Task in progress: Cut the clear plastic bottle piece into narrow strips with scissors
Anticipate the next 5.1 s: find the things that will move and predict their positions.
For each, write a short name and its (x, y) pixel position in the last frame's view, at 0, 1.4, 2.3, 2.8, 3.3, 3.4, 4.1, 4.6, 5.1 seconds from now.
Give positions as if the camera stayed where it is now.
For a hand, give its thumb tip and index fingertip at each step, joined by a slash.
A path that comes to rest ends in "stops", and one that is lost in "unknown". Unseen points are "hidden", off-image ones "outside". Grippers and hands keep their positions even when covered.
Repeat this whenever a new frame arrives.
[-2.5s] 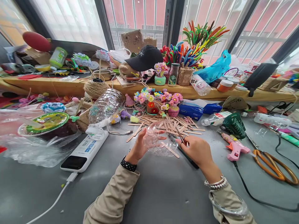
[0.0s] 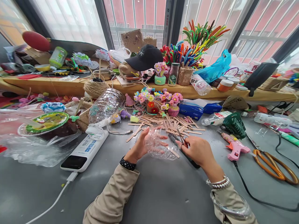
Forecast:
clear plastic bottle piece: (161, 144) (160, 145) (160, 145) (160, 145) (160, 139) (159, 135) (159, 130) (157, 129) (157, 131)
small dark scissors: (183, 141) (183, 141) (182, 140) (183, 140) (187, 137) (188, 134) (185, 135) (179, 140) (177, 141)
left hand: (150, 127)/(162, 127) (150, 127)/(163, 128) (149, 127)/(163, 127) (150, 128)/(163, 128) (147, 127)/(161, 125) (146, 130)/(157, 122) (148, 133)/(152, 117) (143, 135)/(148, 115) (146, 139)/(150, 115)
right hand: (179, 141)/(186, 149) (176, 141)/(186, 150) (177, 139)/(185, 148) (177, 139)/(185, 147) (180, 134)/(184, 146) (179, 134)/(179, 145) (177, 134)/(176, 144) (173, 141)/(178, 151) (172, 145)/(181, 153)

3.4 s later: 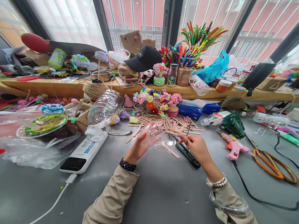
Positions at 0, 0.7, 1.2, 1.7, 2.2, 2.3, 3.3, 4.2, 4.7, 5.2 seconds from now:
clear plastic bottle piece: (158, 136) (159, 131) (156, 130) (157, 132) (157, 131) (158, 131) (158, 132) (157, 130) stops
small dark scissors: (187, 134) (184, 135) (179, 141) (176, 142) stops
left hand: (146, 130)/(156, 122) (148, 134)/(152, 117) (142, 136)/(147, 115) (145, 140)/(149, 116) (147, 139)/(149, 117) (147, 138)/(149, 117) (147, 138)/(150, 116) (150, 142)/(146, 115) (146, 139)/(146, 115) (149, 142)/(146, 114)
right hand: (178, 134)/(179, 146) (176, 134)/(176, 144) (173, 141)/(178, 152) (172, 145)/(181, 154) (172, 141)/(178, 157) (173, 141)/(179, 156) (172, 139)/(180, 155) (171, 145)/(179, 158) (172, 145)/(180, 157) (172, 145)/(182, 156)

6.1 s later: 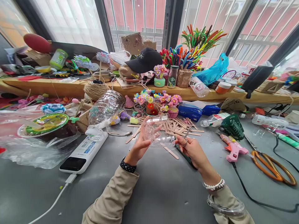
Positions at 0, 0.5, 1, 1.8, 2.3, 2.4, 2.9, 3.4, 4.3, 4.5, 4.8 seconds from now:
small dark scissors: (185, 136) (188, 137) (185, 137) (173, 143) (174, 143) stops
left hand: (150, 141)/(148, 116) (145, 135)/(151, 118) (151, 137)/(148, 116) (150, 140)/(146, 116) (151, 142)/(148, 118) (152, 142)/(147, 118) (152, 139)/(146, 117) (153, 141)/(148, 118) (152, 139)/(148, 118) (153, 141)/(148, 118) (155, 142)/(149, 118)
right hand: (176, 135)/(175, 147) (176, 138)/(175, 144) (179, 132)/(175, 147) (166, 148)/(170, 160) (168, 146)/(174, 160) (168, 146)/(175, 160) (169, 144)/(175, 159) stops

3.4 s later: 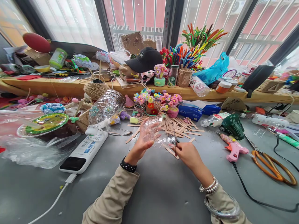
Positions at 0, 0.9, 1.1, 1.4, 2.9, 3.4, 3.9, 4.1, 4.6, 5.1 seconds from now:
right hand: (170, 144)/(176, 158) (169, 144)/(177, 156) (169, 144)/(176, 156) (171, 144)/(176, 158) (175, 140)/(178, 153) (172, 144)/(177, 154) stops

